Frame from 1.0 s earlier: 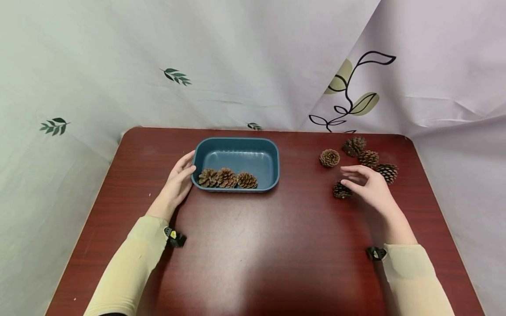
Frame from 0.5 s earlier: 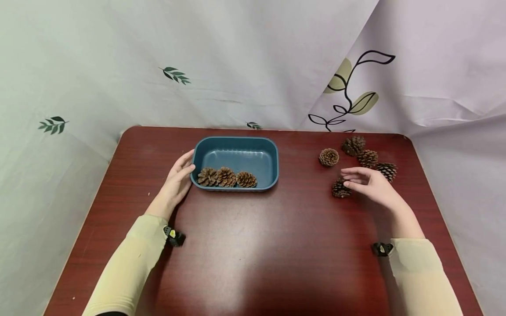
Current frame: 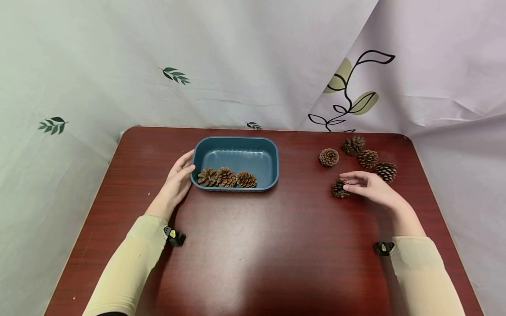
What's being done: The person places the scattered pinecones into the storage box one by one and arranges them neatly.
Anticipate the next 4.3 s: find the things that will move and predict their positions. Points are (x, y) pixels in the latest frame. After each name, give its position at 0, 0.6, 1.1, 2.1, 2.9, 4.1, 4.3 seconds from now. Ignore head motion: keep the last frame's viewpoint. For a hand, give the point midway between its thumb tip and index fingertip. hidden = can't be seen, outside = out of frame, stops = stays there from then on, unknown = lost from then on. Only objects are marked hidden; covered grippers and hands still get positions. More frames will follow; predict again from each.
brown pinecone: (341, 189) (341, 189) (341, 185) (327, 173) (309, 168) (270, 167) (268, 171)
right hand: (341, 182) (340, 183) (340, 180) (328, 168) (310, 164) (266, 165) (261, 169)

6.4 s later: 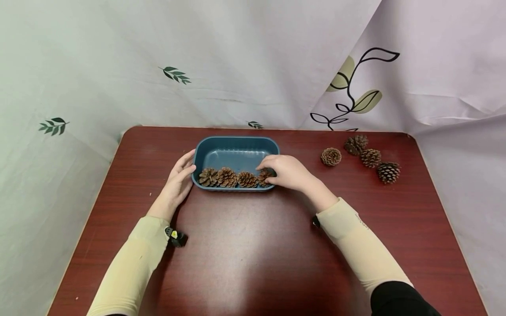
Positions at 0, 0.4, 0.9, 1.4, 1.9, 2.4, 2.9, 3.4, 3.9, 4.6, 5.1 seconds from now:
right hand: (258, 176) (256, 178) (257, 177) (261, 170) (278, 164) (296, 160) (307, 159) (321, 156) (330, 151) (331, 146) (331, 145)

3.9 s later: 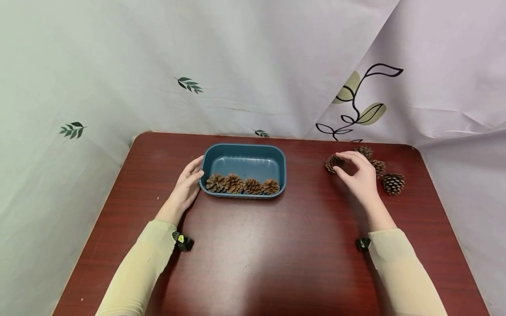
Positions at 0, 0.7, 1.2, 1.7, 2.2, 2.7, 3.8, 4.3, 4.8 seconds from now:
brown pinecone: (334, 164) (334, 163) (334, 161) (336, 158) (334, 160) (332, 161) (303, 156) (283, 156) (264, 160)
right hand: (335, 160) (336, 155) (336, 154) (339, 153) (338, 154) (334, 155) (304, 149) (282, 150) (262, 154)

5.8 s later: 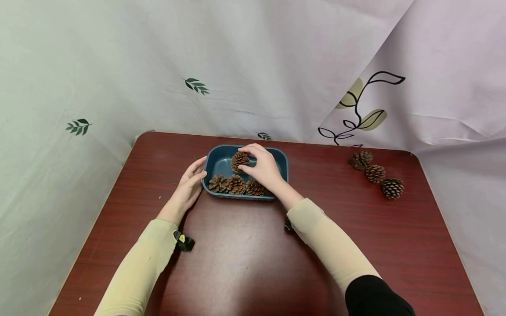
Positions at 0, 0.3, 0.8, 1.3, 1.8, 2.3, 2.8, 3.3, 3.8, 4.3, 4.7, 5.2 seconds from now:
brown pinecone: (240, 162) (233, 160) (227, 162) (225, 163) stops
right hand: (233, 158) (225, 157) (217, 158) (214, 161) (213, 162) (213, 161) (220, 157) (242, 150) (266, 149) (293, 154) (307, 162) (332, 168)

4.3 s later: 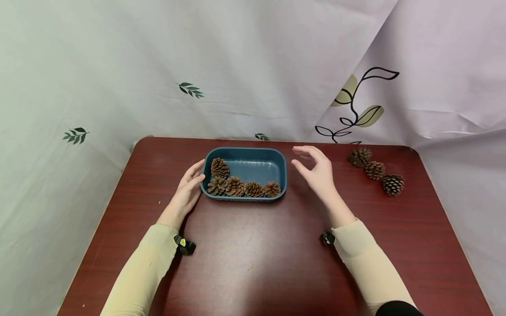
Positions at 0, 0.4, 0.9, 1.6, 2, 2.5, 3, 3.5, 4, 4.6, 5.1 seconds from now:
right hand: (290, 154) (304, 161) (330, 167) (367, 178) (380, 181) (398, 185) (413, 189) (411, 193) (402, 191) (399, 186) (396, 184)

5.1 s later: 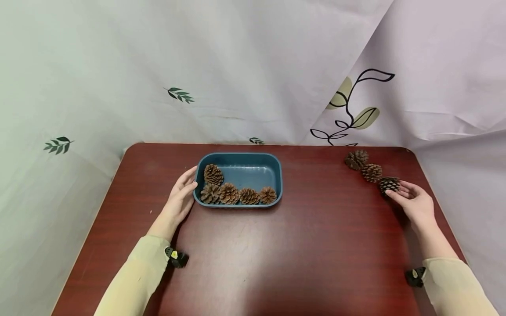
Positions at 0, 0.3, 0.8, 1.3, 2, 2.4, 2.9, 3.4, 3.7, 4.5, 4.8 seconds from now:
dark pinecone with pale tips: (389, 186) (390, 187) (402, 185) (392, 179) (359, 172) (341, 170) (322, 169) (306, 169) (297, 168) (264, 169) (255, 169)
right hand: (394, 186) (393, 188) (407, 188) (399, 182) (363, 173) (345, 170) (324, 168) (307, 166) (297, 166) (263, 168) (253, 167)

